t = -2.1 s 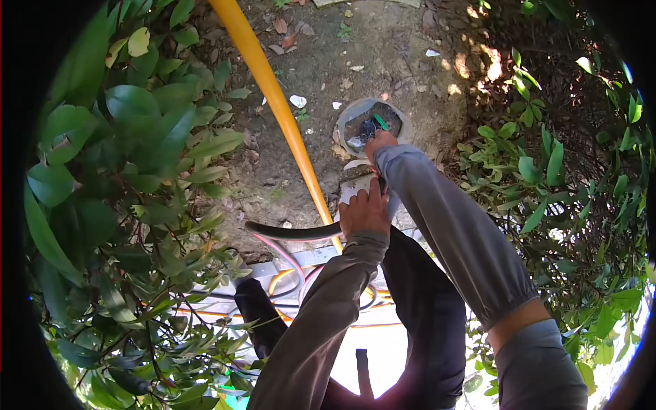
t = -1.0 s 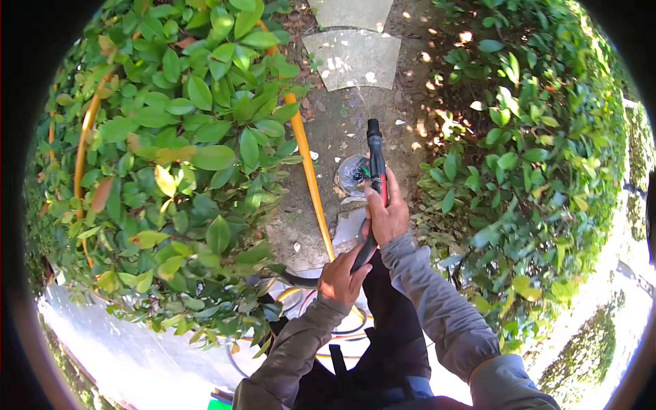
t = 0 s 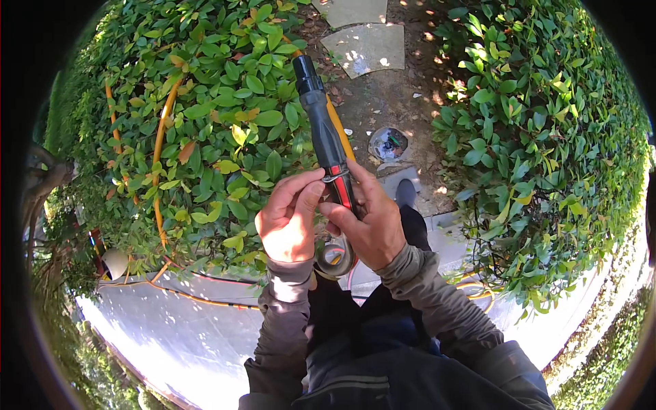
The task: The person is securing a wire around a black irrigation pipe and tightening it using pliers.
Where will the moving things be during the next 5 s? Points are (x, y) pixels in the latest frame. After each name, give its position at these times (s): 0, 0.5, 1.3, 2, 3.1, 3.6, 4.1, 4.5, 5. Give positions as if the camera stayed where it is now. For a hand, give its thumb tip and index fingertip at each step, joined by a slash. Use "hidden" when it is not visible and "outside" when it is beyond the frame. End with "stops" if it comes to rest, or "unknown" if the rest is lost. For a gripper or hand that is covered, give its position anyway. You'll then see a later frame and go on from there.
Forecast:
black irrigation hose with red stripe and connector: (339, 184) (313, 196) (275, 268) (402, 286) (377, 398) outside (512, 354) (527, 322) (499, 360)
metal wire loop: (335, 175) (306, 189) (269, 260) (398, 286) (373, 403) outside (517, 347) (539, 336) (499, 371)
left hand: (316, 189)/(315, 173) (291, 199)/(285, 189) (258, 271)/(251, 261) (395, 296)/(385, 287) (367, 404)/(365, 403) outside (495, 378)/(492, 369) (518, 352)/(514, 346) (493, 378)/(491, 367)
right hand: (328, 208)/(346, 161) (304, 218)/(308, 193) (274, 280)/(264, 250) (414, 268)/(392, 275) (387, 396)/(373, 396) outside (532, 347)/(512, 344) (541, 340)/(547, 333) (505, 370)/(509, 370)

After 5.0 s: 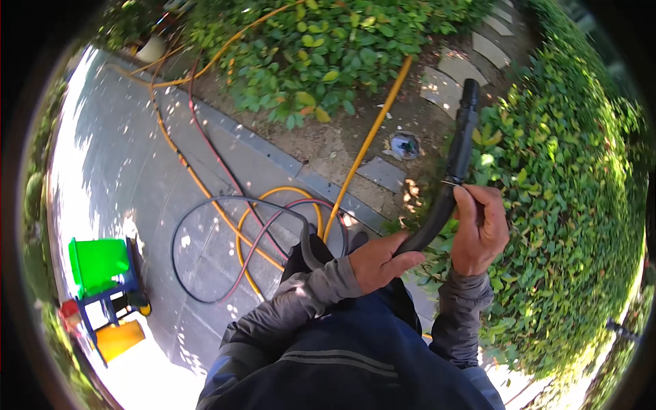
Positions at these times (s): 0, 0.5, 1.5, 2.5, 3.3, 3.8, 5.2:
black irrigation hose with red stripe and connector: (446, 199) (312, 162) (187, 261) (102, 358) (112, 393) (118, 392) (117, 398)
metal wire loop: (452, 183) (302, 141) hidden hidden (115, 399) (115, 393) (114, 401)
left hand: (419, 256)/(415, 256) (312, 239)/(322, 238) (201, 300)/(220, 294) (108, 362)/(106, 354) (118, 394)/(114, 390) (114, 396)/(113, 390) (116, 402)/(116, 400)
right hand: (459, 193)/(465, 191) (310, 149)/(313, 142) (171, 259)/(164, 259) (96, 357)/(95, 358) (117, 400)/(115, 400) (125, 396)/(124, 393) (122, 399)/(129, 403)

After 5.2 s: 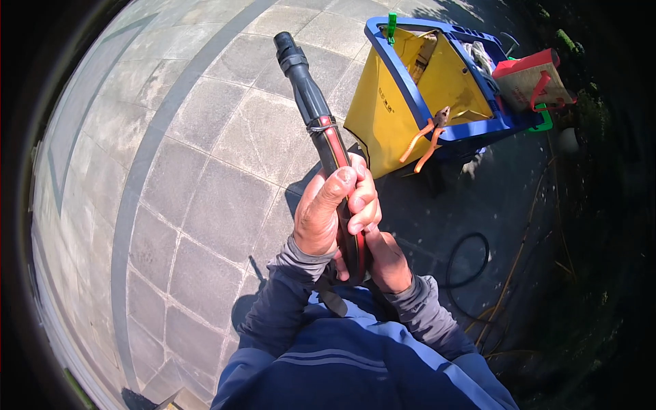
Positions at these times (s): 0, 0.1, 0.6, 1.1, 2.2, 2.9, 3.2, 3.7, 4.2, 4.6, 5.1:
black irrigation hose with red stripe and connector: (331, 152) (348, 148) (316, 135) (306, 146) (296, 108) (339, 119) (323, 128) (256, 164) (247, 161) (238, 171) (251, 181)
orange-handled pliers: (428, 136) (428, 136) (428, 136) (428, 136) (428, 136) (400, 145) (376, 160) (358, 160) (358, 160) (358, 160) (361, 176)
metal wire loop: (322, 127) (338, 125) (302, 112) (286, 129) (286, 76) (332, 93) (315, 101) (246, 147) (237, 151) (231, 160) (244, 172)
left hand: (342, 165)/(362, 173) (362, 155)/(370, 165) (344, 141)/(362, 175) (352, 136)/(348, 174) (296, 133)/(337, 167) (328, 149)/(365, 188) (313, 160)/(352, 197) (257, 185)/(287, 204) (251, 173)/(272, 180) (243, 180)/(258, 186) (255, 187)/(271, 194)
right hand: (372, 223)/(338, 247) (379, 230)/(357, 239) (385, 203)/(372, 253) (373, 226)/(356, 247) (370, 227)/(373, 231) (429, 130)/(418, 144) (411, 125)/(405, 126) (368, 236)/(368, 241) (345, 187)/(346, 190) (347, 168)/(349, 168) (357, 187)/(358, 188)

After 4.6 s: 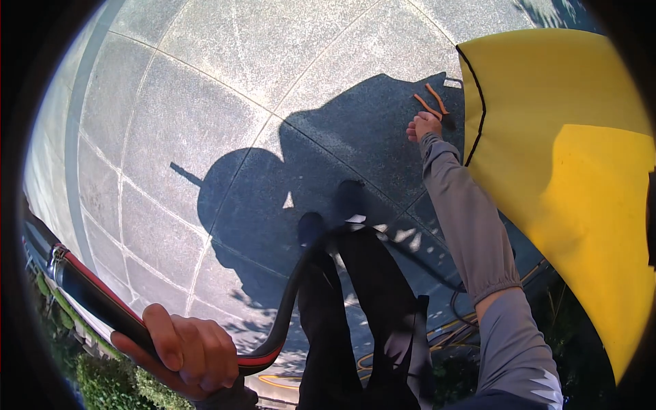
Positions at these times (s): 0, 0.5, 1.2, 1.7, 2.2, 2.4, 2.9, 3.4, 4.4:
black irrigation hose with red stripe and connector: (92, 293) (154, 257) hidden hidden hidden hidden hidden hidden hidden
orange-handled pliers: (436, 106) (431, 130) outside hidden hidden hidden hidden hidden hidden
metal wire loop: (56, 260) (124, 228) hidden hidden hidden hidden hidden hidden hidden
left hand: (121, 318)/(174, 351) (170, 295)/(225, 321) unknown
right hand: (420, 117)/(420, 115) (417, 145)/(418, 146) outside unknown

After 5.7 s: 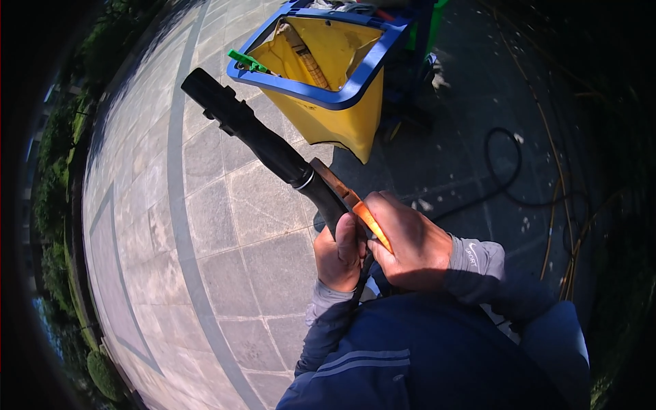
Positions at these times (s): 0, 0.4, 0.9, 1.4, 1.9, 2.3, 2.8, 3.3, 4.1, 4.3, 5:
black irrigation hose with red stripe and connector: (318, 192) (325, 187) (328, 188) (294, 195) (288, 200) (298, 200) (299, 204) (312, 208) (324, 199) (306, 192) (285, 181)
orange-handled pliers: (351, 201) (353, 195) (357, 198) (349, 217) (346, 220) (356, 219) (359, 222) (362, 226) (373, 223) (361, 214) (354, 197)
metal wire loop: (305, 179) (315, 175) (319, 179) (304, 193) (302, 197) (313, 193) (311, 199) (321, 202) (331, 197) (316, 193) (271, 161)
left hand: (343, 214)/(362, 229) (348, 211)/(365, 213) (338, 207)/(346, 182) (309, 194)/(330, 182) (277, 209)/(315, 174) (294, 213)/(320, 169) (314, 206)/(331, 181) (334, 212)/(342, 186) (363, 197)/(360, 184) (336, 186)/(335, 162) (251, 175)/(284, 132)
right hand: (374, 238)/(367, 213) (375, 231)/(370, 206) (379, 236)/(372, 212) (382, 251)/(369, 222) (380, 258)/(364, 224) (382, 255)/(373, 223) (388, 248)/(391, 205) (383, 250)/(381, 209) (378, 238)/(381, 211) (376, 234)/(377, 207) (339, 238)/(349, 227)

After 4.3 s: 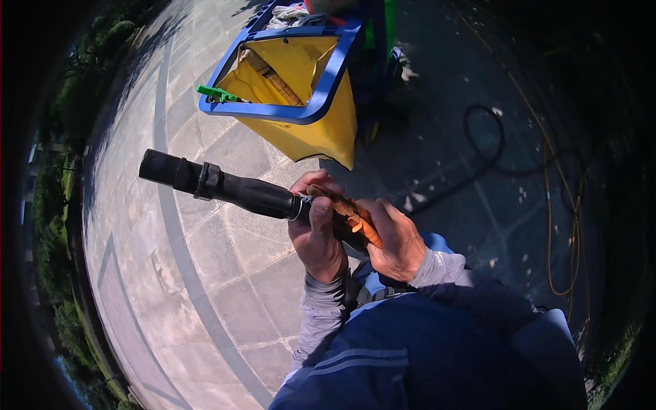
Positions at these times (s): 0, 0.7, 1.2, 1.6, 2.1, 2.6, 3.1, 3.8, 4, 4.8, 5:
black irrigation hose with red stripe and connector: (291, 206) (270, 199) (274, 193) (271, 191) (279, 172) (283, 168) (211, 207) (289, 152) (313, 150) (305, 163) (312, 164)
orange-handled pliers: (351, 217) (339, 202) (342, 203) (339, 209) (350, 193) (353, 190) (378, 221) (386, 147) (384, 131) (357, 136) (366, 135)
metal wire loop: (301, 205) (252, 182) (248, 174) (248, 169) (258, 150) (262, 150) (187, 185) (263, 127) (293, 122) (294, 138) (302, 138)
left hand: (318, 194)/(314, 172) (236, 199)/(260, 153) (243, 186)/(230, 167) (245, 186)/(236, 184) (276, 189)/(264, 174) (312, 202)/(322, 188) (219, 257)/(274, 250) (359, 182)/(350, 164) (379, 185)/(360, 165) (375, 205)/(362, 184) (385, 207)/(371, 187)
right hand: (370, 234)/(364, 207) (333, 244)/(341, 232) (337, 245)/(348, 227) (336, 252)/(347, 225) (346, 239)/(353, 220) (344, 240)/(356, 219) (373, 233)/(366, 232) (400, 199)/(383, 136) (398, 173)/(390, 98) (387, 148)/(369, 83) (393, 144)/(388, 73)

